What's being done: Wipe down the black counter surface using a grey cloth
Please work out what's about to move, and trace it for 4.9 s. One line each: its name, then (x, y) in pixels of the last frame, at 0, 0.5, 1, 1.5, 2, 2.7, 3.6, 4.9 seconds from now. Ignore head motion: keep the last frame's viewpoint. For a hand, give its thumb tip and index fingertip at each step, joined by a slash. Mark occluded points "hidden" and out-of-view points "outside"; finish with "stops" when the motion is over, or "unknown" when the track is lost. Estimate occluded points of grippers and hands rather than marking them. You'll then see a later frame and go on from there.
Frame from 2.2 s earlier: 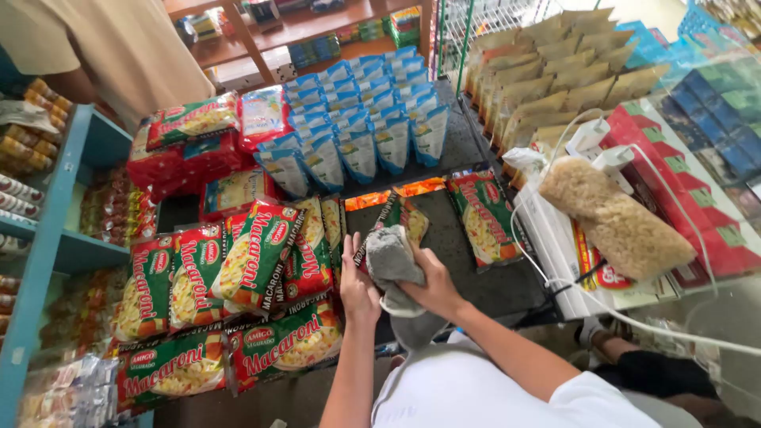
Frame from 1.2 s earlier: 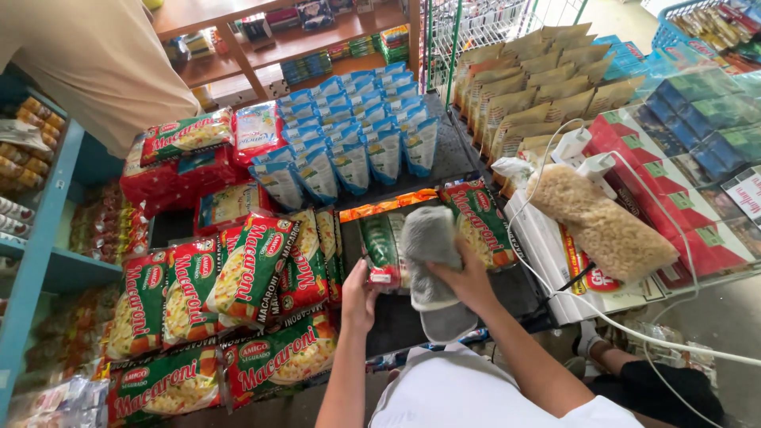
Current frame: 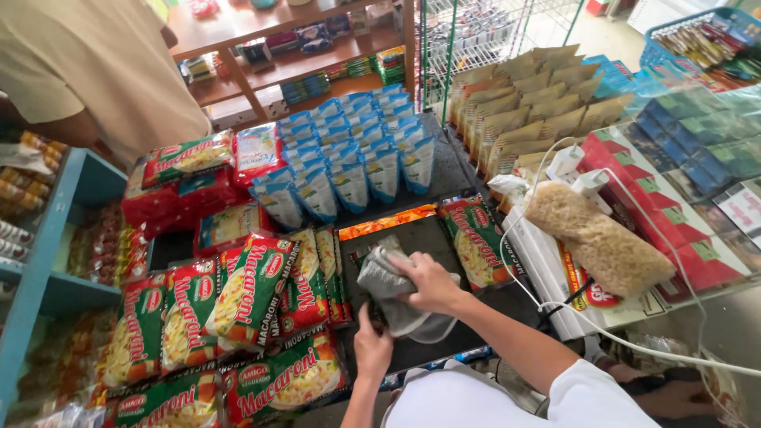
grey fluffy cloth: (398, 291) (391, 291) (413, 271) (414, 244) (404, 253) (398, 262) (415, 256) (395, 320)
green and red macaroni packet: (380, 285) (383, 274) (381, 271) (391, 288) (390, 294) (388, 295) (391, 284) (394, 275)
left hand: (387, 328)/(367, 303) (402, 335)/(382, 313) (416, 311)/(391, 281) (428, 322)/(408, 290) (427, 324)/(408, 293) (423, 321)/(404, 294) (426, 326)/(389, 288) (438, 339)/(436, 339)
right hand: (398, 298)/(387, 256) (388, 309)/(378, 263) (419, 273)/(410, 240) (417, 240)/(404, 216) (406, 249)/(393, 226) (398, 253)/(379, 232) (415, 259)/(415, 218) (394, 330)/(362, 307)

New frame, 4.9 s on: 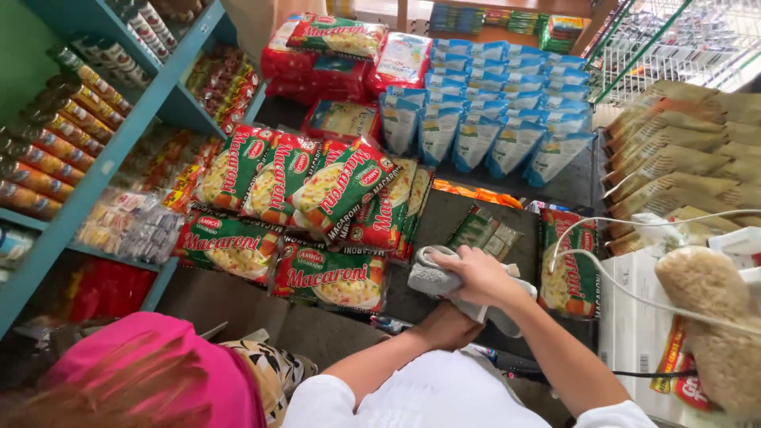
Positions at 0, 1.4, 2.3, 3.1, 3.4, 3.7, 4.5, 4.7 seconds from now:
grey fluffy cloth: (458, 287) (452, 287) (457, 286) (481, 235) (488, 243) (462, 275) (510, 253) (505, 272)
green and red macaroni packet: (473, 247) (476, 251) (477, 249) (465, 264) (467, 262) (482, 247) (474, 258) (470, 257)
left hand: (484, 325)/(480, 324) (485, 333)/(482, 322) (482, 332)/(481, 318) (490, 326)/(498, 313) (492, 325)/(499, 312) (490, 325)/(477, 326) (473, 266)/(484, 244) (482, 252)/(493, 227)
right hand: (451, 295)/(433, 259) (450, 295)/(420, 260) (451, 293)/(439, 250) (479, 248)/(474, 211) (479, 247)/(480, 213) (458, 283)/(439, 246) (511, 239)/(550, 216) (499, 266)/(530, 232)

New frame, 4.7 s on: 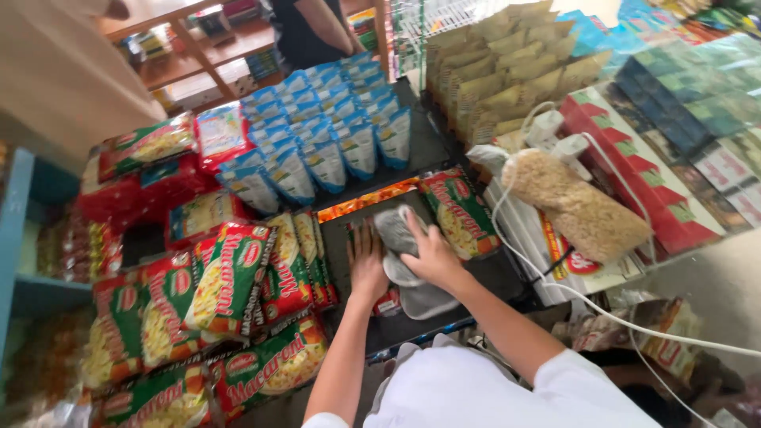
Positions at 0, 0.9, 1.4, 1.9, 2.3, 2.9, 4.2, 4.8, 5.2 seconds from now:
grey fluffy cloth: (409, 259) (414, 279) (395, 229) (408, 243) (400, 268) (410, 260) (384, 218) (397, 248) (400, 263)
green and red macaroni packet: (378, 264) (369, 253) (370, 257) (363, 253) (355, 261) (373, 258) (376, 255) (369, 257) (365, 255)
left hand: (385, 253)/(379, 228) (378, 235)/(361, 214) (367, 238)/(369, 231) (381, 236)/(389, 244) (356, 244)/(368, 222) (370, 234)/(370, 217) (376, 245)/(362, 225) (375, 248)/(361, 229) (374, 250)/(354, 227)
right hand: (401, 259)/(407, 214) (404, 290)/(414, 234) (385, 231)/(403, 185) (415, 213)/(409, 210) (387, 273)/(396, 244) (387, 256)/(401, 223) (368, 213)/(367, 180) (383, 246)/(379, 213) (383, 263)/(373, 226)

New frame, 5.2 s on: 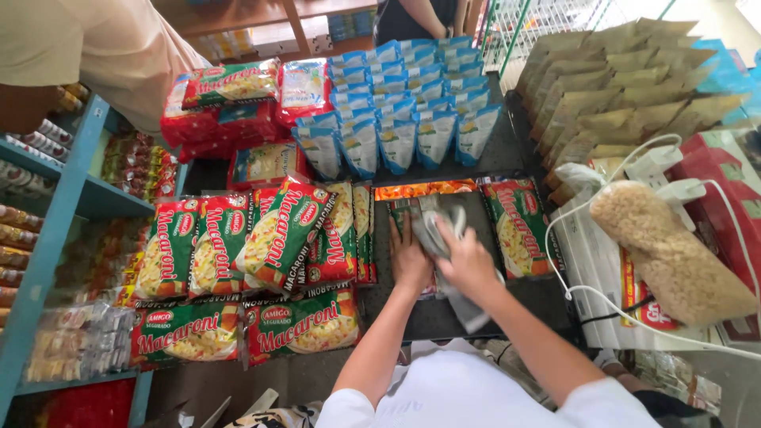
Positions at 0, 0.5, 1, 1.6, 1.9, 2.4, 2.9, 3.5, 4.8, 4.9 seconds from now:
grey fluffy cloth: (453, 264) (434, 217) (490, 313) (527, 289) (529, 287) (528, 292) (508, 285) (480, 250) (496, 310) (484, 306)
green and red macaroni packet: (417, 246) (424, 250) (425, 246) (439, 255) (437, 253) (447, 265) (439, 270) (428, 270) (436, 252) (433, 254)
left hand: (427, 244)/(415, 216) (424, 244)/(417, 218) (422, 246)/(426, 224) (440, 285)/(445, 246) (456, 278)/(441, 248) (473, 283)/(465, 244) (468, 270)/(458, 241) (462, 269)/(454, 239) (429, 249)/(403, 237) (425, 251)/(400, 243)
right hand: (436, 260)/(435, 220) (414, 208)/(422, 175) (467, 310)/(467, 269) (528, 263)/(539, 237) (527, 260)/(538, 234) (522, 266)/(533, 241) (489, 273)/(511, 237) (462, 240)/(473, 209) (478, 293)/(490, 257) (464, 289)/(473, 257)

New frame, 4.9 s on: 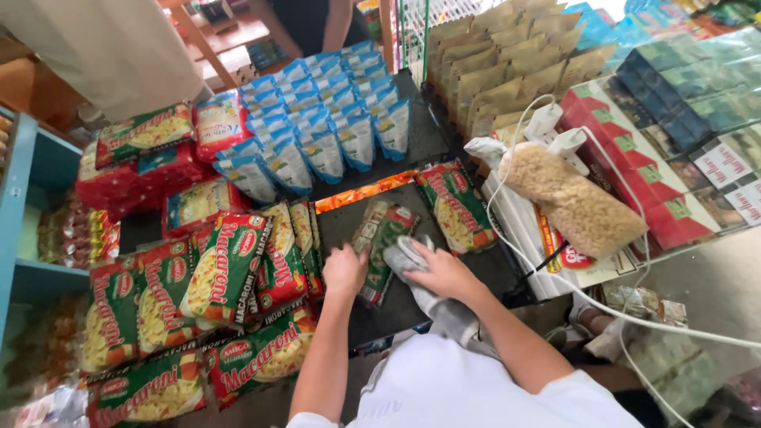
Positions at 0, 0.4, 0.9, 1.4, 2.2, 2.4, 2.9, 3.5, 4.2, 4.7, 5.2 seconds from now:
grey fluffy cloth: (428, 287) (407, 274) (389, 224) (422, 279) (407, 263) (395, 244) (394, 263) (376, 212) (396, 238) (390, 238) (383, 217)
green and red macaroni packet: (380, 250) (360, 242) (366, 243) (365, 246) (371, 246) (368, 246) (359, 245) (365, 245) (366, 246) (363, 247) (369, 244)
left hand: (371, 249)/(347, 248) (373, 253)/(354, 223) (371, 238)/(358, 218) (370, 239)/(357, 219) (376, 243)/(365, 220) (373, 242)/(362, 222) (358, 243)/(343, 224) (360, 238)/(345, 223) (360, 239)/(349, 222) (360, 239)/(346, 224) (360, 242)/(353, 228)
right hand: (404, 275)/(409, 243) (388, 270)/(391, 228) (375, 217)/(377, 185) (405, 280)/(403, 242) (391, 260)/(395, 224) (381, 243)/(384, 212) (381, 265)/(372, 230) (358, 209)/(359, 179) (382, 241)/(380, 211) (378, 245)/(373, 214) (371, 217)/(370, 186)

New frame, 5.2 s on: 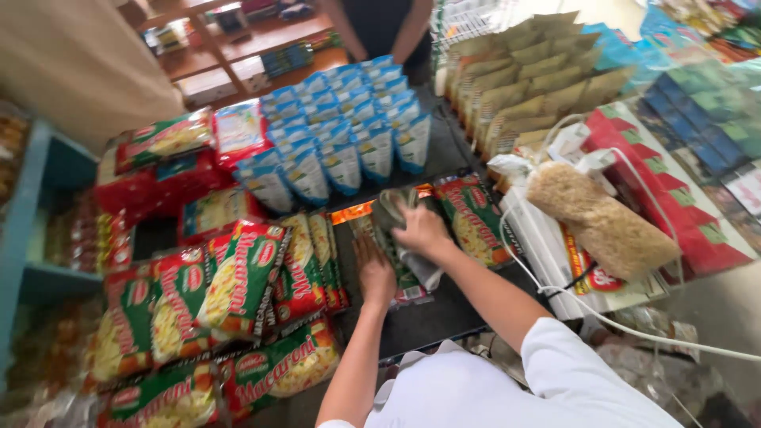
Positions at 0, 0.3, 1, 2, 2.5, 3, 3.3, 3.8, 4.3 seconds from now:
grey fluffy cloth: (405, 232) (414, 256) (399, 227) (408, 249) (408, 251) (425, 280) (420, 266) (432, 287) (491, 325)
left hand: (381, 256)/(375, 241) (377, 256)/(367, 242) (381, 252)/(366, 237) (380, 253)/(364, 238) (379, 251)/(365, 236) (378, 253)/(363, 236) (379, 252)/(365, 235) (380, 253)/(365, 237) (424, 298)/(420, 272)
right hand: (393, 232)/(393, 200) (398, 256)/(396, 223) (382, 224)/(382, 195) (392, 250)/(386, 218) (395, 249)/(393, 222) (412, 287)/(401, 249) (405, 265)/(400, 235) (420, 298)/(407, 258) (476, 326)/(465, 280)

